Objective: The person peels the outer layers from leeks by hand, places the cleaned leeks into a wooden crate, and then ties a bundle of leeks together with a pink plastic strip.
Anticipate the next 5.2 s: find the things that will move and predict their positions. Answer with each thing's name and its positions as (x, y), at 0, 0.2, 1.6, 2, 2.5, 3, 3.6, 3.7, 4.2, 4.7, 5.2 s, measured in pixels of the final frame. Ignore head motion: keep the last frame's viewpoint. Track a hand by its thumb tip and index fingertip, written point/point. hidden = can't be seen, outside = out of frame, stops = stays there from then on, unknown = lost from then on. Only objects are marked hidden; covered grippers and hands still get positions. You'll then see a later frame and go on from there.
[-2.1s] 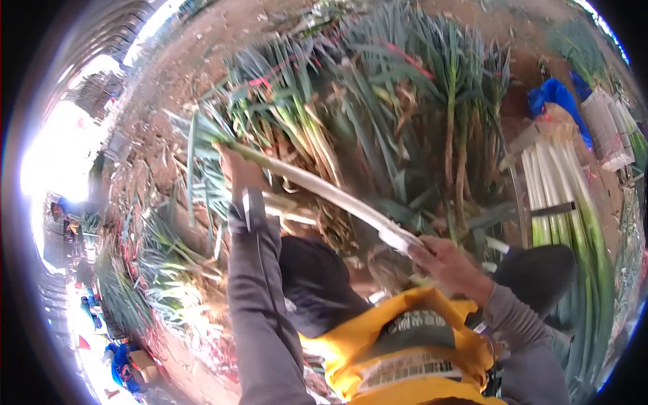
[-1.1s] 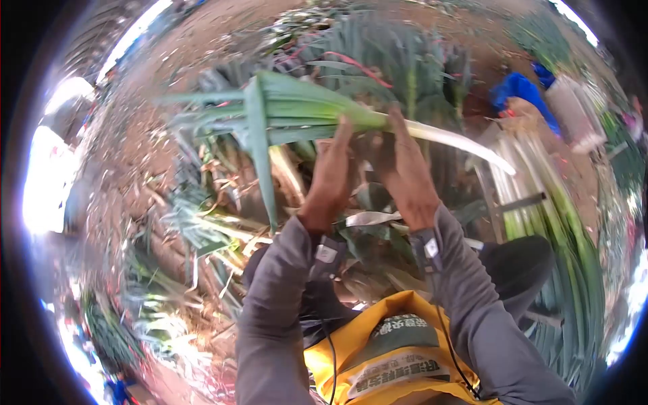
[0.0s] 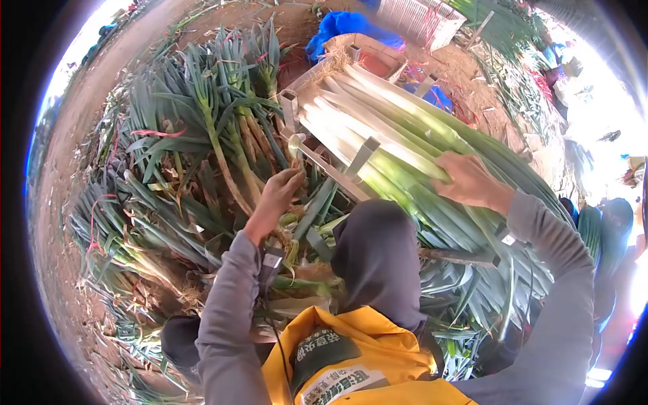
long white peeled leek: (425, 165) (406, 167) (427, 194) (411, 185) hidden hidden hidden hidden hidden hidden hidden
small bunch of leeks with folded leaves: hidden hidden hidden hidden hidden (115, 276) (113, 270) (123, 272) (152, 296) (136, 191) hidden
left hand: (302, 175)/(306, 177) (325, 125)/(329, 133) (354, 128)/(351, 135) (351, 131)/(347, 137) (319, 157)/(323, 169) (91, 302)/(90, 295) (102, 323)/(103, 315) (103, 319)/(104, 313) (141, 256)/(154, 245) (143, 234)/(154, 221) (145, 287)/(155, 274)
right hand: (436, 185)/(441, 169) (410, 178)/(414, 165) (504, 257)/(505, 243) (482, 260)/(488, 241) (523, 256)/(520, 233) (159, 258)/(166, 253) (155, 269)/(161, 266) (168, 264)/(174, 260) (243, 330)/(241, 313) (219, 229)/(220, 221) (162, 295)/(164, 264)

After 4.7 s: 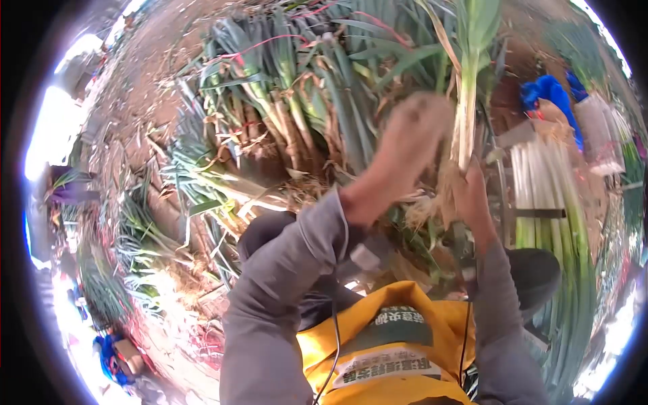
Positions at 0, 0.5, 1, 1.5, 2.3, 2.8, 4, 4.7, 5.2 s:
bunch of unpeeled leeks: (299, 111) (299, 111) (282, 100) (334, 121) (341, 146) (352, 140) (451, 106) (318, 95) hidden
thin curved leek: hidden hidden hidden hidden hidden hidden (277, 120) (289, 122) (353, 68)
left hand: (451, 111)/(452, 111) (382, 144)/(392, 144) (375, 149)/(384, 146) (331, 124)/(340, 130) (344, 183)/(351, 182) (367, 174)/(372, 172) (391, 167)/(400, 172) (312, 143)/(340, 146) (345, 150)/(362, 149)
right hand: (453, 167)/(453, 161) (289, 157)/(316, 134) (312, 139)/(319, 140) (386, 175)/(389, 163) (382, 180)/(379, 187) (379, 203)/(388, 193) (435, 163)/(444, 157) (300, 158)/(307, 154) (411, 116)/(409, 113)

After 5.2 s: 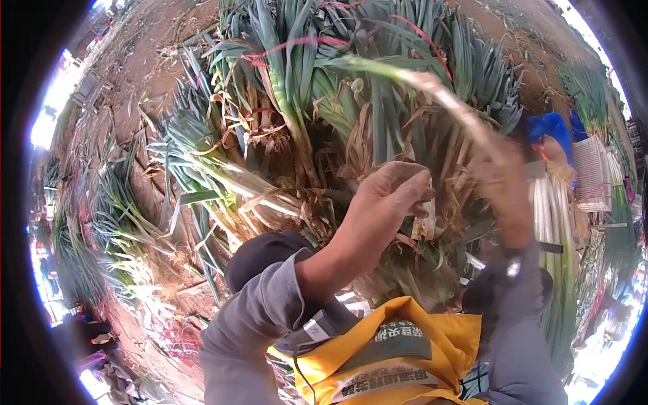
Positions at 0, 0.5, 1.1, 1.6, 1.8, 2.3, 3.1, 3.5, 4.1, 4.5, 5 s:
thin curved leek: (420, 81) (596, 103) (468, 115) stops
thick leek with broad leaves: (294, 122) (294, 122) (294, 122) (297, 124) (298, 124) (371, 118) (528, 152) (521, 140) (498, 194) (539, 240) hidden
knotted pink plastic strip: (258, 59) (258, 59) (258, 59) (258, 59) (258, 59) (288, 48) (515, 15) (513, 42) (505, 89) (510, 128) (573, 202)
left hand: (427, 177)/(431, 175) (464, 234)/(458, 232) (473, 252)/(470, 247) (419, 173)/(428, 178) (424, 177)/(430, 183) (397, 153)/(402, 154) (523, 99)/(511, 95) (465, 106)/(457, 113) (458, 110)/(447, 123) (512, 180)/(508, 192) (622, 244)/(626, 255)

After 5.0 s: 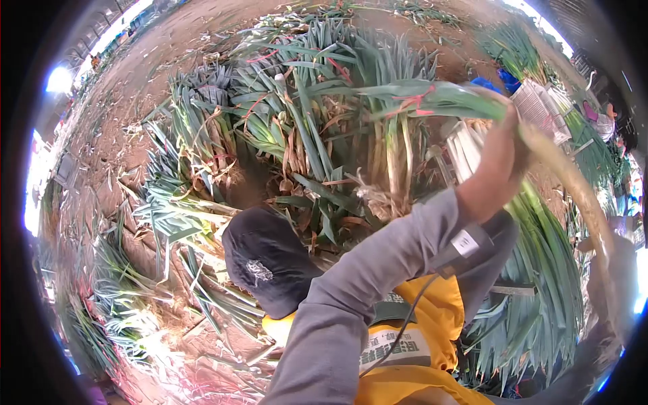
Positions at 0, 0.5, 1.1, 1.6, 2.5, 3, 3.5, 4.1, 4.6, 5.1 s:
thick leek with broad leaves: (532, 137) (467, 108) (600, 128) (470, 40) (300, 142) (284, 127) (288, 115) (290, 116) (254, 130) (239, 141)
knotted pink plastic strip: (410, 102) (362, 90) (381, 102) (385, 151) stops
left hand: (503, 105)/(523, 113) (445, 97)/(460, 100) (553, 63)/(565, 75) outside (270, 103)/(282, 92) (258, 87)/(267, 79) (250, 99)/(259, 77) (269, 94)/(274, 85) (216, 93)/(223, 91) (206, 126)/(205, 121)
right hand: (597, 253)/(588, 243) (540, 221)/(528, 213) (629, 274)/(621, 222) (499, 192)/(492, 161) (300, 121)/(296, 116) (359, 194)/(356, 188) (293, 137)/(300, 116) (301, 149)/(304, 143) (364, 265)/(367, 259) (337, 191)/(337, 167)

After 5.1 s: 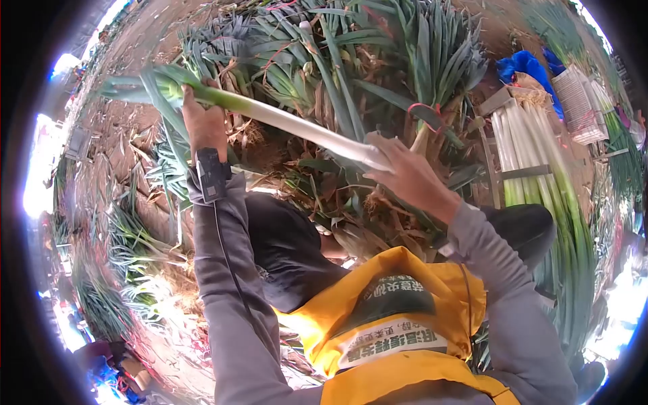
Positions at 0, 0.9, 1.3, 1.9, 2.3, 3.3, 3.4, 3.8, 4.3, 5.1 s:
thick leek with broad leaves: (248, 106) (269, 93) (321, 79) (345, 78) (268, 106) hidden hidden (600, 206) (572, 185) (554, 174)
left hand: (210, 86)/(210, 79) (239, 56)/(243, 61) (321, 55)/(324, 50) (320, 44)/(353, 67) (222, 50)/(240, 56) (412, 63)/(422, 64) (429, 78)/(431, 84) (480, 121)/(474, 121) (544, 138)/(544, 130) (452, 89)/(447, 92)
right hand: (375, 170)/(377, 140) (454, 179)/(452, 158) (367, 22)/(366, 32) (337, 8)/(328, 15) (401, 125)/(400, 119) (600, 107)/(605, 91) unknown

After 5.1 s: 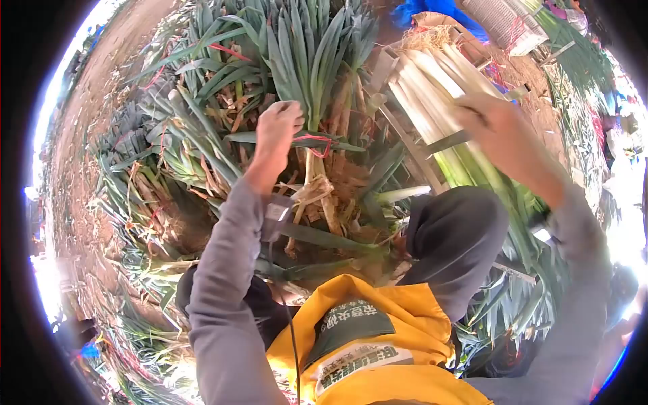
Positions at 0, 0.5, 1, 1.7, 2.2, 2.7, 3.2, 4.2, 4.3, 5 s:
thin curved leek: (314, 147) (315, 147) (176, 147) (147, 218) (154, 206) (141, 210) (189, 189) (153, 209) (151, 209) (154, 216)
left hand: (300, 102)/(303, 105) (236, 149)/(243, 149) (125, 136)/(136, 126) (108, 218)/(114, 191) (113, 195)/(113, 182) (104, 207)/(104, 200) (143, 183)/(145, 160) (97, 205)/(98, 195) (100, 202)/(103, 190) (93, 209)/(94, 198)
right hand: (455, 115)/(458, 109) (299, 156)/(315, 147) (264, 213)/(267, 196) (136, 240)/(129, 219) (148, 221)/(152, 205) (302, 258)/(295, 250) (162, 190)/(161, 168) (198, 237)/(195, 222) (171, 228)/(170, 216) (207, 217)/(207, 204)

